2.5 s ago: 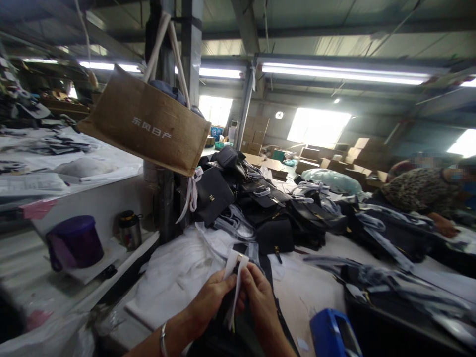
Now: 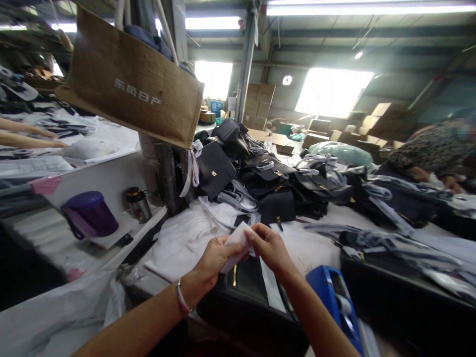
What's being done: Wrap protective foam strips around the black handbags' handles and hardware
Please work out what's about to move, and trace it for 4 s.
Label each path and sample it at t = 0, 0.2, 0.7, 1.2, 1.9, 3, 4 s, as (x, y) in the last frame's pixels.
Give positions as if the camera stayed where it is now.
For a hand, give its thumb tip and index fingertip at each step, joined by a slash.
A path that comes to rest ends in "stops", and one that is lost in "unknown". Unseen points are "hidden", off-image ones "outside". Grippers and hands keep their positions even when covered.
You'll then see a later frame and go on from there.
white foam sheet: (237, 244) (237, 245) (240, 247) (246, 249) (257, 252) (242, 265) (236, 261)
left hand: (248, 244)/(248, 245) (248, 245)/(248, 245) (249, 249)/(244, 246) (251, 245)/(246, 249) (248, 259)/(255, 261) (246, 252)/(249, 244) (245, 249)/(247, 250)
right hand: (246, 230)/(249, 240) (247, 231)/(248, 239) (251, 241)/(250, 240) (253, 241)/(251, 239) (264, 249)/(260, 243) (259, 246)/(257, 242) (250, 245)/(247, 249)

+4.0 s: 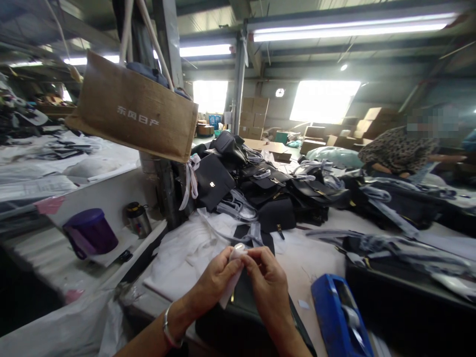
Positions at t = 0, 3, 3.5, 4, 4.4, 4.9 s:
white foam sheet: (233, 272) hidden (248, 263) (245, 263) (245, 259) (246, 258)
piece of clear tape: hidden outside outside (277, 289) (251, 259) (251, 254)
right hand: (246, 255)/(244, 259) outside outside (286, 300)/(279, 303) (258, 263)/(252, 269) (255, 261)/(253, 254)

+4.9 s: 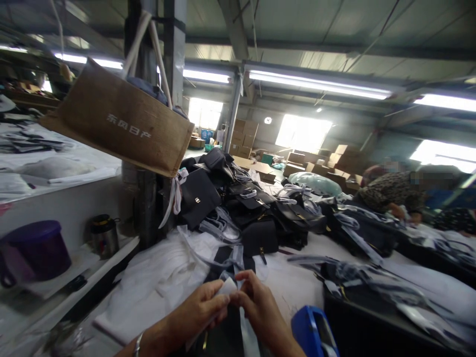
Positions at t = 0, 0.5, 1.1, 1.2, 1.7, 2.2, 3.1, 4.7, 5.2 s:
white foam sheet: (227, 290) (210, 281) (214, 288) (218, 287) (219, 287) (206, 299) (209, 302) hidden (206, 295)
left hand: (232, 296)/(234, 304) (211, 273)/(220, 284) (217, 285)/(230, 273) (221, 288)/(231, 271) (226, 292)/(216, 262) (203, 296)/(210, 318) (215, 306)/(223, 306) unknown
right hand: (236, 293)/(235, 284) (223, 276)/(218, 269) (243, 259)/(237, 255) (229, 272)/(224, 272) (225, 273)/(222, 285) (227, 282)/(223, 277) (218, 308)/(212, 301) outside outside

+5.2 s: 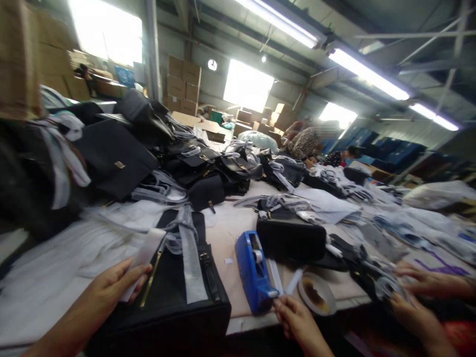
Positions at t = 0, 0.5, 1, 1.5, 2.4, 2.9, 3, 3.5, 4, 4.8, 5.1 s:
white foam sheet: (144, 259) (154, 255) (156, 255) (157, 257) (150, 261) (150, 260) (149, 260) (150, 261) (154, 259) (142, 257) (152, 258)
piece of clear tape: (274, 296) (218, 284) (142, 268) hidden hidden hidden hidden hidden hidden hidden hidden
left hand: (156, 264)/(153, 276) (152, 268)/(150, 274) (145, 279)/(149, 278) (152, 273)/(153, 277) (140, 279)/(148, 277) (142, 281)/(146, 282) (141, 281)/(145, 283) (141, 283)/(147, 281) (144, 279)/(150, 277) (132, 271)/(149, 260) (136, 271)/(157, 248)

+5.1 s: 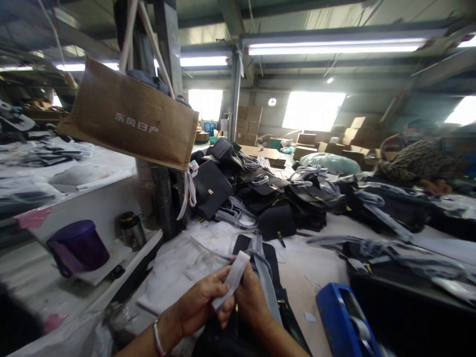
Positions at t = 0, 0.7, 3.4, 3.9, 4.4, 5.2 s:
white foam sheet: (233, 279) (230, 281) (220, 300) stops
white foam sheet: hidden hidden hidden outside (166, 307) (251, 296)
black handbag with gold zipper: (243, 325) (243, 325) (243, 325) (243, 325) (243, 325) (258, 350)
left hand: (231, 288)/(242, 271) (235, 296)/(229, 266) outside outside (172, 296)/(172, 281) (257, 290)/(257, 283)
right hand: (233, 277)/(232, 262) (224, 292)/(225, 292) unknown

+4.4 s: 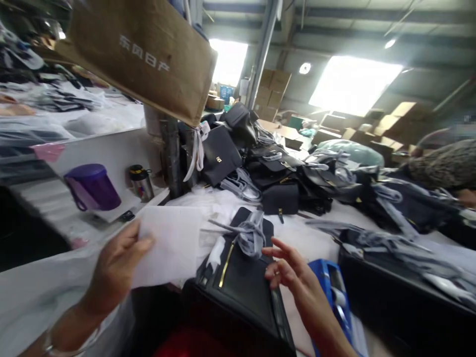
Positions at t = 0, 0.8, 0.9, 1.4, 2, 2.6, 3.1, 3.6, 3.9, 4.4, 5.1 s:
white foam sheet: (167, 245) (244, 253) (244, 255) (251, 261) (284, 271) (305, 281) (299, 276) (311, 277) (309, 280) (311, 281) (318, 298)
black handbag with gold zipper: (242, 290) (242, 293) (243, 291) (240, 293) (250, 276) (245, 279) (247, 260) (254, 262) (239, 287) (240, 284) (239, 280)
left hand: (173, 237)/(174, 226) (251, 249)/(252, 244) (252, 249)/(253, 245) (256, 257)/(260, 253) (290, 271)/(294, 267) (327, 290)/(327, 289) unknown
right hand: (280, 257)/(273, 240) (272, 285)/(273, 262) (272, 283)/(271, 265) (273, 290)/(274, 267) (309, 264)/(301, 271) (316, 268)/(314, 272) (313, 269)/(312, 271) (321, 270)/(319, 271) (322, 271)/(320, 273) (323, 272)/(322, 277) (333, 293)/(311, 285)

